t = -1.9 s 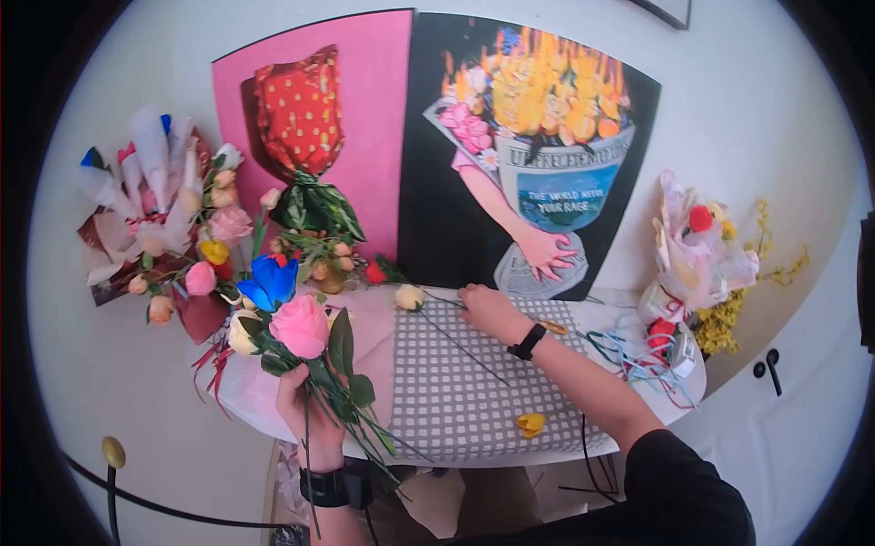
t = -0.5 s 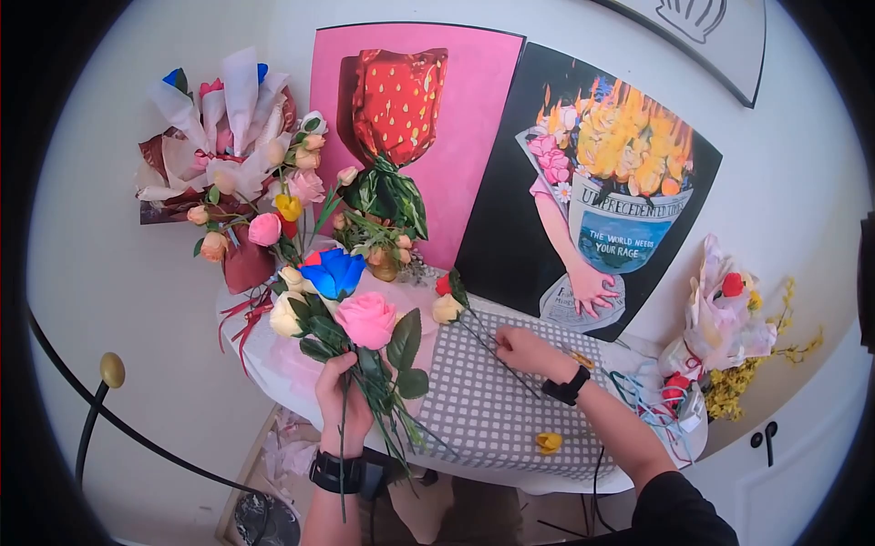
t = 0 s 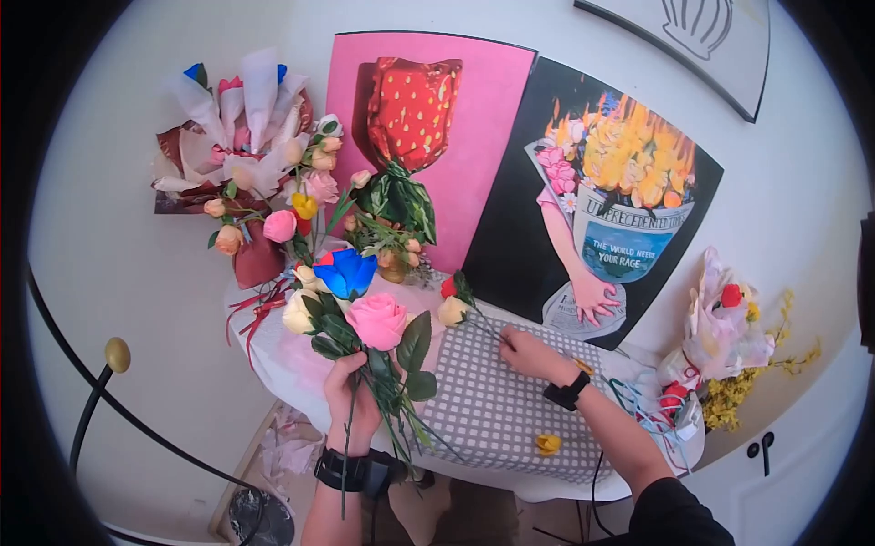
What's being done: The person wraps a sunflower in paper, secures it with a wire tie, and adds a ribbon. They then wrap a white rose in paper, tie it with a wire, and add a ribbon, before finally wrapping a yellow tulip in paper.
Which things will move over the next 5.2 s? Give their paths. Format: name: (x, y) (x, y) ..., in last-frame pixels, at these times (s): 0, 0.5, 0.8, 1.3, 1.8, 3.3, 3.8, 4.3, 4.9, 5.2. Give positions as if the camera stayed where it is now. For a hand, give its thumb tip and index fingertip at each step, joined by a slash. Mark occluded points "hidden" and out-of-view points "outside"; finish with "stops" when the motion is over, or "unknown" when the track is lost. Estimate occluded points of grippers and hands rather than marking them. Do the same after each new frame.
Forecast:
bunch of mixed artificial flowers: (364, 334) (384, 329) (391, 327) (398, 326) (419, 317) (478, 277) (537, 262) (547, 256) (555, 258) (529, 263)
red rose stem: (453, 288) (436, 245) (412, 268) (434, 246) (431, 242) hidden hidden hidden hidden hidden
cream rose stem: (453, 311) (442, 274) (443, 282) (450, 272) (457, 271) (549, 245) hidden hidden hidden hidden
left hand: (357, 355)/(371, 335) (381, 345)/(400, 329) (386, 345)/(410, 330) (382, 345)/(407, 329) (415, 343)/(424, 328) (483, 299)/(487, 283) (525, 307)/(533, 276) (510, 302)/(515, 282) (477, 279)/(489, 261) (478, 275)/(492, 267)
right hand: (499, 347)/(504, 338) (476, 361)/(463, 370) (450, 385)/(446, 398) (464, 378)/(461, 382) (464, 386)/(464, 392) (501, 380)/(512, 329) (535, 325)/(534, 338) (539, 320)/(539, 318) (537, 324)/(534, 336) (508, 340)/(507, 327)

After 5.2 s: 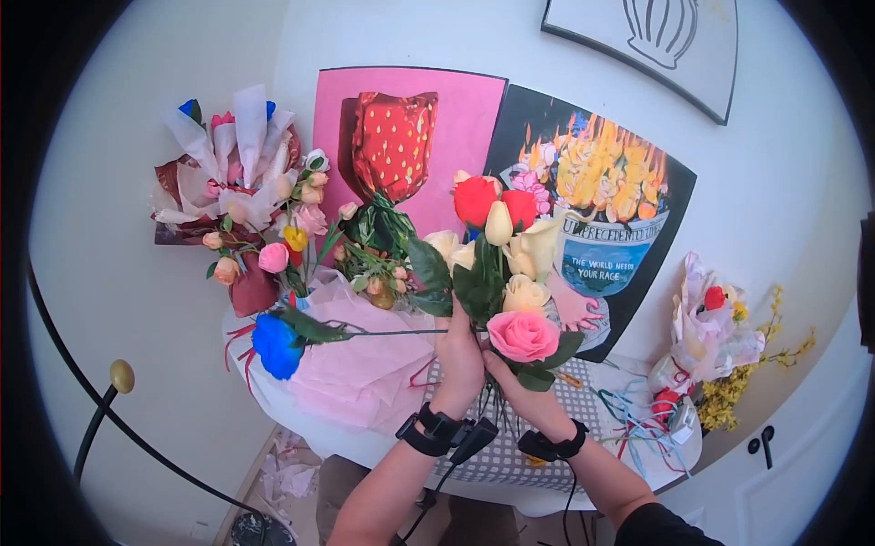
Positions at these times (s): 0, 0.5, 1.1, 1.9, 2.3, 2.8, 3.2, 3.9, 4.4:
bunch of mixed artificial flowers: (503, 284) (527, 275) (530, 273) (507, 278) (512, 346) (515, 359) stops
yellow tulip: (537, 461) (537, 461) (537, 461) (537, 461) (537, 461) (537, 461) (537, 461) (490, 458) (494, 455)
left hand: (455, 298)/(469, 290) (457, 308)/(452, 270) (494, 385)/(492, 385) (481, 397)/(469, 387) (446, 418)/(444, 399) (459, 427)/(459, 423) (456, 433)/(459, 426) (448, 474)/(460, 445) (400, 403)/(404, 381)
right hand: (486, 356)/(486, 344) (514, 336)/(508, 337) (507, 338)/(501, 334) (548, 336)/(549, 298) (557, 375)/(554, 353) (571, 382)/(566, 351) (593, 453)/(590, 433) (565, 445)/(563, 431) (560, 431)/(562, 424)

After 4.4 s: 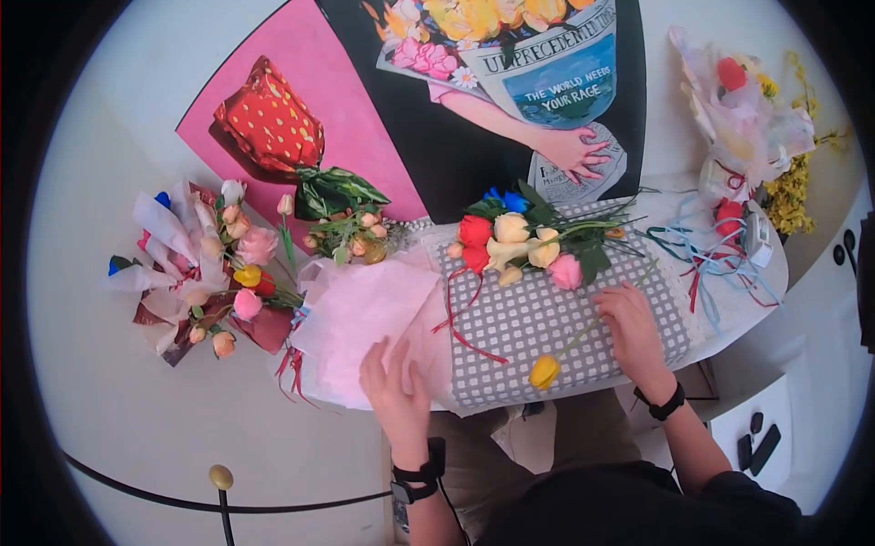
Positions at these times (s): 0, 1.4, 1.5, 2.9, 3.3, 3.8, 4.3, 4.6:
yellow tulip: (544, 371) (543, 358) (548, 355) (535, 353) (538, 358) (646, 278) (473, 244) (451, 272)
pale pink wrapping paper sheet: (369, 325) (419, 355) (423, 359) (429, 331) (426, 357) (397, 354) (459, 397) (480, 416)
left hand: (413, 367)/(405, 344) (445, 413)/(429, 379) (434, 421)/(428, 387) (392, 366)/(348, 352) (378, 364)/(363, 353) (363, 408)/(353, 391) (412, 433)/(415, 413) (413, 436)/(421, 419)
right hand: (608, 318)/(606, 310) (609, 318)/(604, 313) (608, 319)/(603, 314) (618, 324)/(619, 320) (618, 320)/(616, 310) (633, 312)/(623, 303) (553, 323)/(547, 333) (531, 346)/(525, 357)

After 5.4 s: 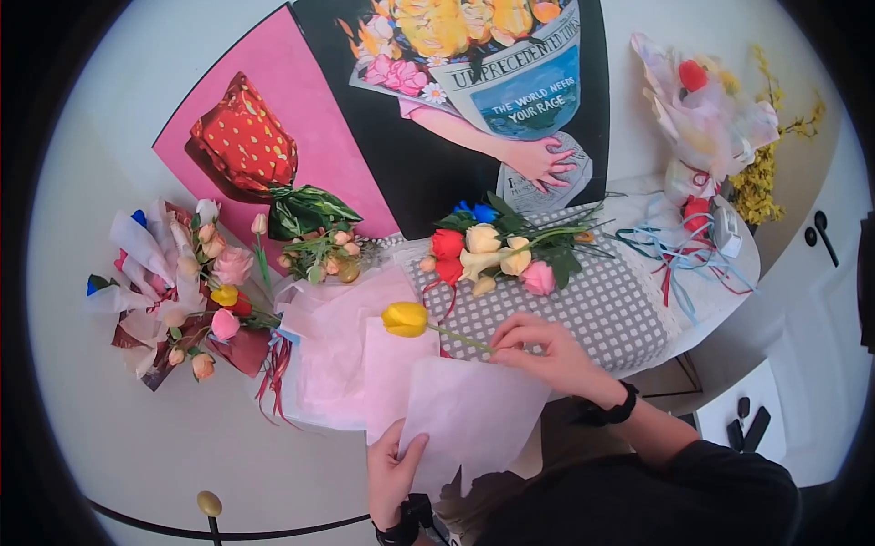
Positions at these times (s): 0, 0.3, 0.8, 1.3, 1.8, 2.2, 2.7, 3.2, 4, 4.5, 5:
yellow tulip: (405, 319) (358, 459) (405, 301) (427, 273) (436, 234) (471, 224) (560, 188) (572, 265) (520, 239) (477, 250) (439, 268)
pale pink wrapping paper sheet: (472, 416) (479, 436) (469, 378) (496, 359) (495, 352) (516, 354) (514, 367) (530, 382) (502, 376) (480, 383) (448, 420)
left hand: (428, 439)/(423, 418) (440, 433)/(440, 412) (313, 467)/(293, 453) unknown
right hand: (500, 358)/(497, 356) (475, 409)/(472, 403) (499, 306)/(499, 303) (516, 296)/(513, 295) (525, 277)/(521, 278) (553, 275)/(538, 278) (588, 309)/(569, 292) (596, 353)/(592, 347) (577, 336)/(564, 341) (546, 334)/(542, 326) (504, 359)/(505, 348)

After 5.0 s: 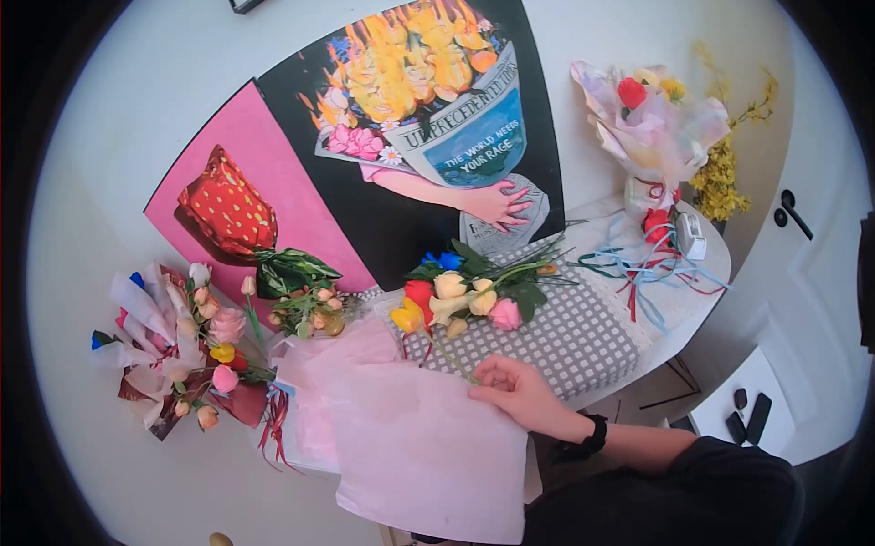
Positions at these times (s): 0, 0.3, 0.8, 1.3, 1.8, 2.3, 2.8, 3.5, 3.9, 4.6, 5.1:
yellow tulip: (407, 317) (390, 350) (350, 356) (343, 355) (377, 302) (321, 369) (341, 475) (355, 482) (349, 496) stops
pale pink wrapping paper sheet: (431, 450) (420, 453) (385, 460) (375, 455) (398, 403) (389, 415) (396, 416) (388, 410) (374, 422) (385, 417) (385, 419)
left hand: (386, 475)/(395, 436) (382, 453)/(393, 417) (376, 419)/(391, 391) (360, 423)/(380, 389) (379, 471)/(384, 439) (395, 447)/(398, 440) (406, 450)/(404, 432) (390, 440)/(398, 427) (382, 452)/(386, 439) (390, 454)/(396, 444) (386, 457)/(390, 446)
right hand: (474, 391)/(475, 381) (463, 411)/(467, 397) (440, 428)/(426, 412) (436, 427)/(446, 432) (467, 372)/(472, 373) (469, 398)/(458, 388) (452, 448)/(444, 444) (445, 458)/(429, 449) (438, 450)/(422, 442) (444, 438)/(441, 431) (445, 453)/(430, 446)

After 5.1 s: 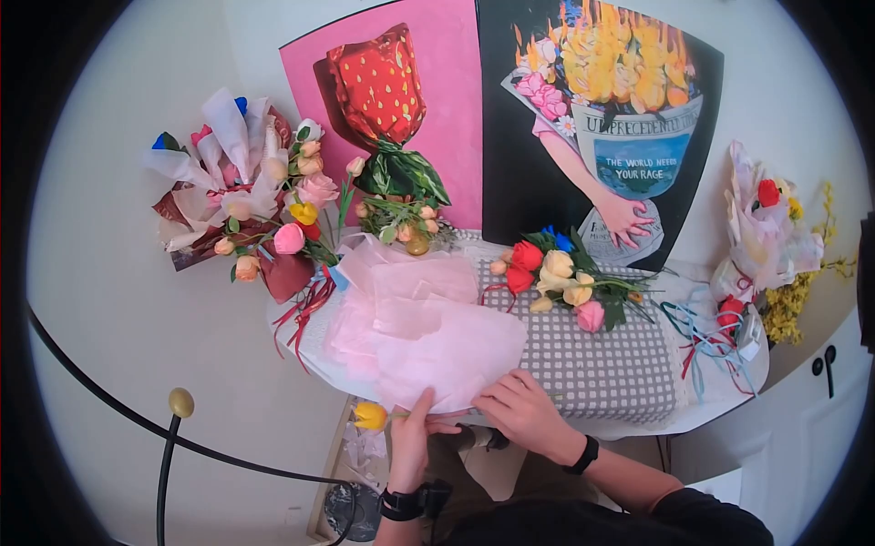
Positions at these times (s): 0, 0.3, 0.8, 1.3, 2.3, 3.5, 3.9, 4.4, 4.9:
yellow tulip: (369, 415) (369, 414) (387, 409) (387, 405) (386, 406) (384, 408) (374, 383) (390, 296) (354, 305)
pale pink wrapping paper sheet: (448, 355) (448, 353) (455, 347) (448, 343) (443, 341) (442, 336) (436, 337) (437, 339) (428, 325)
left hand: (428, 393)/(433, 384) (426, 392)/(428, 383) (462, 431)/(453, 430) (465, 396)/(464, 394) (463, 389)/(464, 386) (456, 383)/(460, 374) (455, 378)/(459, 370) (431, 361)/(429, 353) (427, 348)/(430, 331)
right hand: (491, 414)/(483, 401) (485, 413)/(478, 400) (500, 403)/(489, 395) (490, 393)/(489, 385) (494, 378)/(492, 375) (492, 372)/(490, 367) (490, 367)/(489, 361) (495, 358)/(496, 355) (475, 383)/(473, 377)

